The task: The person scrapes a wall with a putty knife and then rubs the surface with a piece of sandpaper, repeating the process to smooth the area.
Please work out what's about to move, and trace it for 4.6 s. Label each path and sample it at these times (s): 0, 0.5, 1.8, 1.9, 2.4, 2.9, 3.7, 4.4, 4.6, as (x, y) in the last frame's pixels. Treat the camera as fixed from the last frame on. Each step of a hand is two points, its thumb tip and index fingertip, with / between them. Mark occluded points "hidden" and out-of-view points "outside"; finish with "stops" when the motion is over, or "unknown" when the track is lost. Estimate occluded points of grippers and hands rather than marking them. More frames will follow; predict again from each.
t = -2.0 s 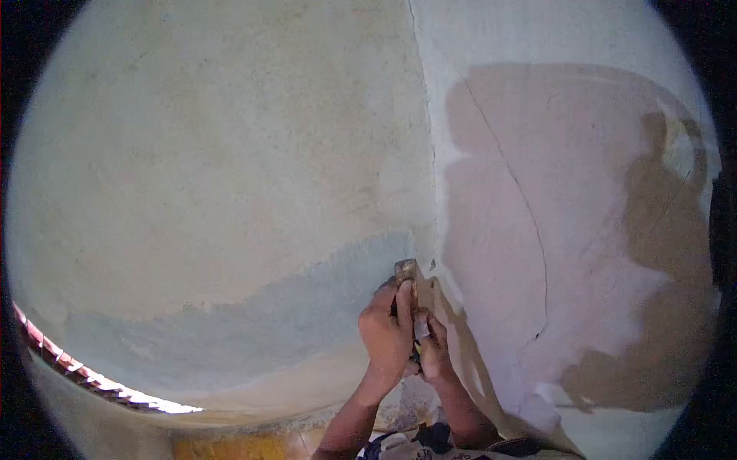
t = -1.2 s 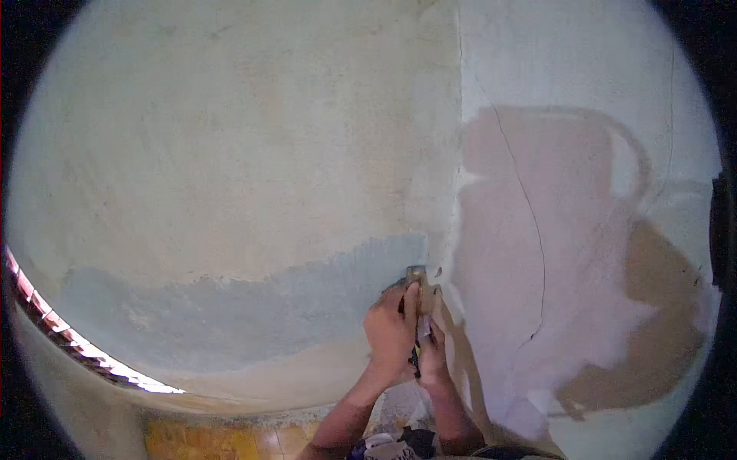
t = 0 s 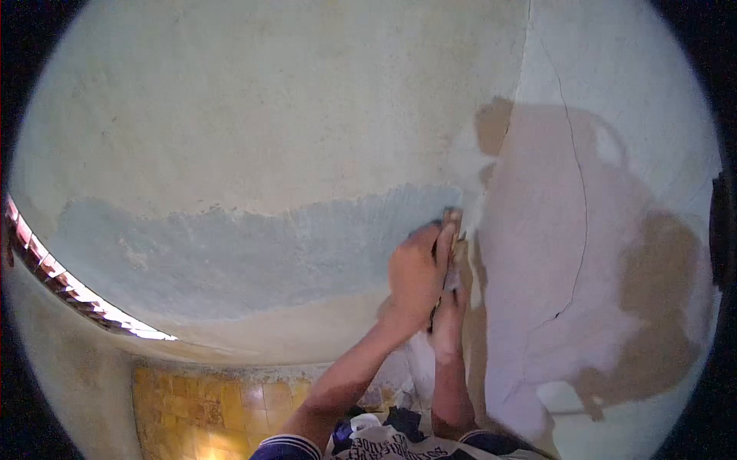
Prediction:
piece of gray sandpaper: (451, 277) (444, 284) (449, 279) (446, 283) (456, 266) (446, 282) (446, 277) (456, 260) (447, 277)
left hand: (448, 231)/(438, 243) (439, 241)/(429, 258) (446, 230)/(434, 247) (442, 238)/(430, 255) (451, 221)/(439, 239) (443, 235)/(430, 255) (444, 225)/(431, 244) (457, 210)/(438, 227) (448, 225)/(432, 244)
right hand: (445, 275)/(437, 263) (438, 283)/(428, 274) (447, 276)/(438, 264) (446, 274)/(433, 267) (446, 269)/(441, 258) (443, 273)/(434, 265) (439, 269)/(434, 258) (447, 264)/(441, 246) (441, 273)/(436, 257)

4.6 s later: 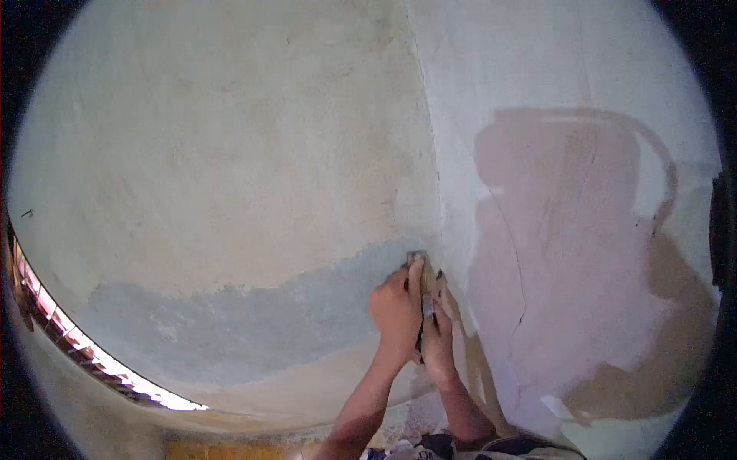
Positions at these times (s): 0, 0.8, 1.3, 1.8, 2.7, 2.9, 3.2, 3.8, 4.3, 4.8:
putty knife with black and yellow handle: (420, 305) (414, 312) (336, 412) (316, 458) (370, 340) (386, 347) (394, 355) (396, 337) (383, 343) (369, 358)
piece of gray sandpaper: (428, 307) (421, 311) (330, 432) (327, 437) (322, 443) (330, 441) (342, 428) (356, 421) (356, 416) (354, 414)
left hand: (418, 264)/(411, 283) (411, 270)/(407, 284) (308, 404)/(323, 405) (335, 441)/(350, 445) (326, 446)/(325, 439) (322, 436)/(325, 431) (334, 421)/(337, 421) (349, 413)/(351, 414) (350, 409)/(353, 408) (345, 409)/(349, 407)
right hand: (427, 305)/(422, 294) (422, 322)/(415, 312) (352, 427)/(347, 417) outside/(312, 458) (376, 370)/(375, 367) (395, 374)/(387, 369) (404, 382)/(391, 374) (392, 376)/(390, 369) (377, 391)/(375, 374) (348, 393)/(361, 388)

